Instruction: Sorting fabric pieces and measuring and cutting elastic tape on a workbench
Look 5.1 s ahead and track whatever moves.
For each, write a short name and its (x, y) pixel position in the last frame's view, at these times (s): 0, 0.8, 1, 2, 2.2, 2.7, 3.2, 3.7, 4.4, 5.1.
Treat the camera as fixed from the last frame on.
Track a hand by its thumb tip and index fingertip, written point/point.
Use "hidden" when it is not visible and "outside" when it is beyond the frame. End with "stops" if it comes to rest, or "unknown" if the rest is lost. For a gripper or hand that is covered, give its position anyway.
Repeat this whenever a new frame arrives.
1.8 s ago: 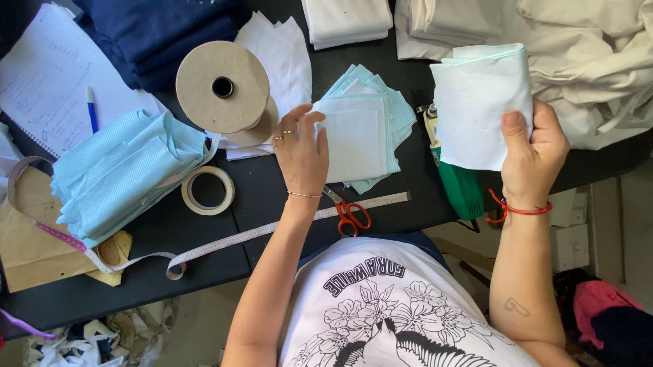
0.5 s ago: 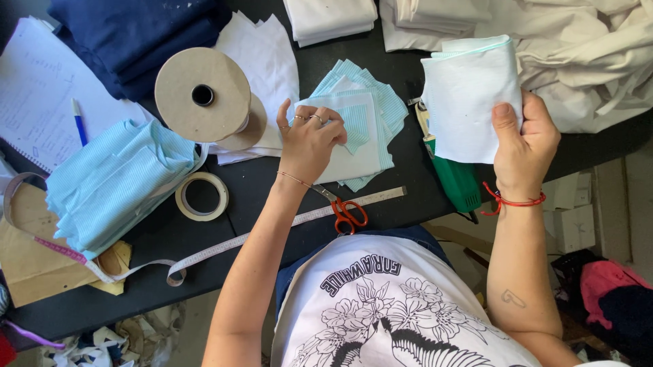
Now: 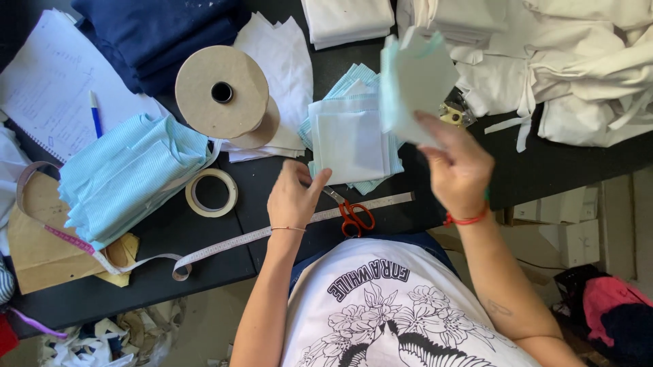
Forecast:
bundle of white and aqua striped fabric pieces: (417, 84) (478, 83) (491, 100) (479, 107) (478, 108) (457, 108) (366, 124) (506, 107) (516, 97) (517, 101)
folded aqua striped fabric pieces: (357, 86) (357, 86) (357, 86) (357, 86) (357, 86) (357, 86) (357, 86) (365, 129) (407, 150) (369, 132)
left hand: (331, 172)/(307, 177) (326, 163)/(317, 146) (331, 137)/(324, 124) (345, 128)/(344, 128) (347, 129)/(350, 131) (328, 149)/(304, 133) (334, 144)/(342, 133) (332, 141)/(310, 123) (389, 187)/(395, 191) (339, 123)/(336, 114)
right hand: (416, 140)/(419, 121) (463, 115)/(495, 87) (491, 118)/(511, 98) (479, 123)/(492, 115) (477, 124)/(491, 116) (451, 128)/(477, 109) (361, 151)/(374, 127) (496, 129)/(516, 101) (504, 119)/(524, 96) (506, 122)/(527, 98)

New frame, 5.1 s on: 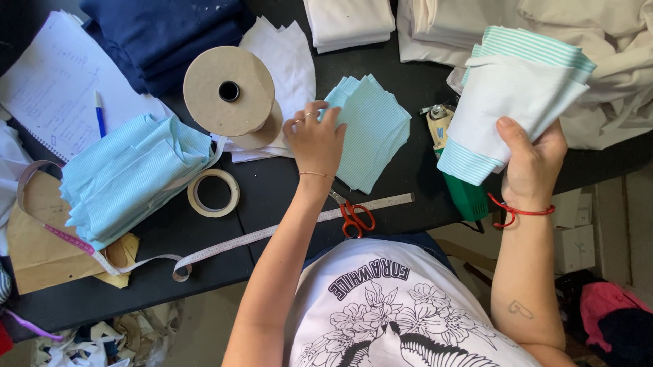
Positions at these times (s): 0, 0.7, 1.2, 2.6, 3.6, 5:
bundle of white and aqua striped fabric pieces: (512, 102) (505, 96) (509, 107) (401, 113) (388, 119) (392, 121)
folded aqua striped fabric pieces: (369, 133) (351, 147) (368, 128) hidden hidden hidden
left hand: (339, 124)/(337, 115) (321, 159)/(333, 159) (343, 139)/(332, 113) (315, 160)/(297, 142) (333, 172)/(324, 149) (355, 142)/(365, 137)
right hand: (502, 121)/(522, 99) (496, 115)/(514, 91) (498, 126)/(517, 102) (392, 140)/(418, 117) (383, 147)/(411, 118) (390, 131)/(400, 115)

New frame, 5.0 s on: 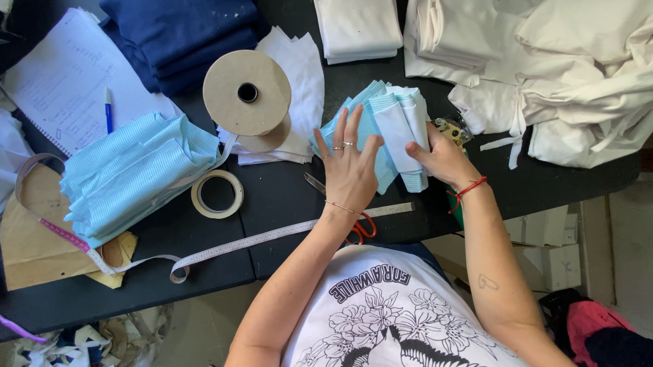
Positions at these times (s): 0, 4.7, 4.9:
bundle of white and aqua striped fabric pieces: (401, 131) (137, 152) (137, 152)
long white fabric panels: (358, 25) outside outside
left hand: (366, 148)/(377, 144) (298, 282)/(303, 266) (357, 264)/(372, 240)
right hand: (400, 139)/(408, 126) (379, 59)/(373, 32) (389, 37)/(380, 23)

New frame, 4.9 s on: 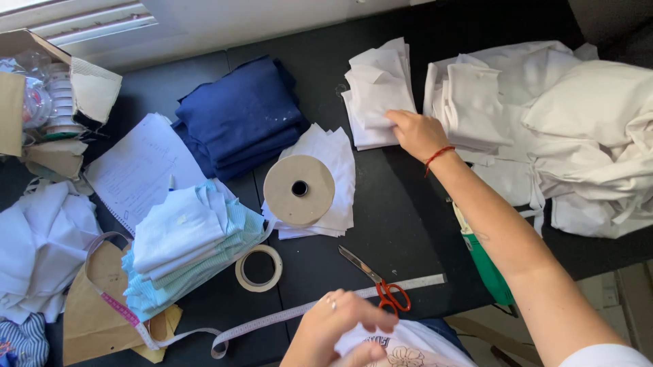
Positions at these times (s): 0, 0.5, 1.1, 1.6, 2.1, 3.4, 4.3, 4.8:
long white fabric panels: (380, 90) (380, 243) (329, 280) (328, 287) (329, 286) (277, 323) (264, 335) (264, 335)
small aqua striped fabric patch: hidden hidden hidden hidden hidden (326, 282) (336, 280) (309, 312)
left hand: (384, 354)/(394, 326) (361, 273)/(354, 244) (360, 288)/(342, 274) (362, 276)/(344, 254) (350, 281)/(343, 284) (227, 357)/(222, 341) (235, 356)/(225, 361) (318, 315)/(314, 295)
right hand: (396, 126)/(387, 115) (371, 281)/(370, 274) (376, 266)/(387, 255) (371, 262)/(380, 255) (377, 258)/(382, 246) (355, 270)/(350, 259) (344, 269)/(345, 259) (330, 287)/(321, 279)

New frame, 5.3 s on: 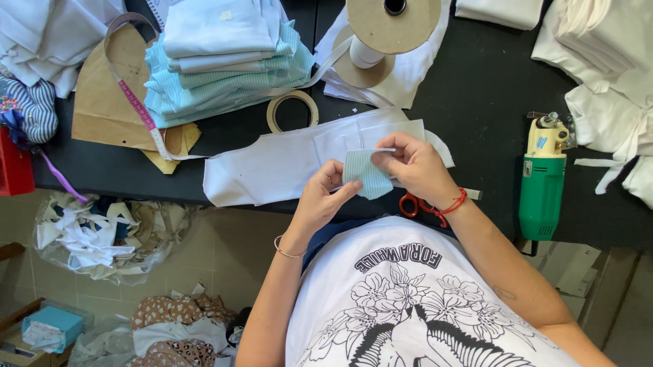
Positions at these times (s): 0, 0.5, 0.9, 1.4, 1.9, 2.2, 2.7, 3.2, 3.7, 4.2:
small aqua striped fabric patch: (367, 172) (358, 161) (353, 159) stops
left hand: (360, 183)/(353, 180) (342, 166)/(339, 164) (338, 160)/(326, 148) (341, 161)/(329, 155) (346, 166)/(348, 152) stops
right hand: (372, 160)/(371, 153) (373, 164)/(378, 148) (379, 164)/(379, 141) (378, 165)/(377, 147) (367, 169)/(361, 147) (366, 169)/(360, 147) (365, 169)/(360, 145) (364, 167)/(360, 144) (369, 150)/(371, 137) (370, 150)/(371, 137)

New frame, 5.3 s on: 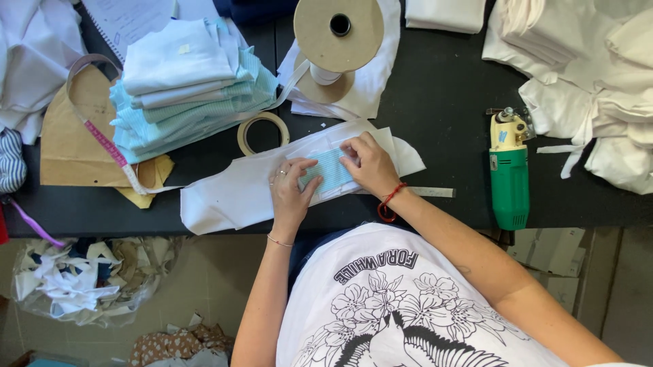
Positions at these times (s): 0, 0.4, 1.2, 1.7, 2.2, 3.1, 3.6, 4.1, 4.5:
folded white fabric panels: (445, 13) (445, 13) (464, 38) (424, 102) (418, 95) (388, 129) (387, 132) (422, 95) (412, 101)
left hand: (321, 177)/(316, 163) (322, 174)/(317, 161) (389, 105)/(398, 110) (377, 124)/(378, 85) (408, 141)/(406, 129) (335, 155)/(340, 156) (315, 154)/(339, 154) (381, 166)/(377, 139) (379, 163)/(374, 143)
right hand: (342, 160)/(342, 146) (411, 96)/(409, 86) (444, 109)/(439, 93) (447, 103)/(464, 91) (435, 99)/(456, 95) (406, 133)/(421, 134) (434, 108)/(428, 108) (461, 61)/(467, 42) (443, 106)/(459, 94)

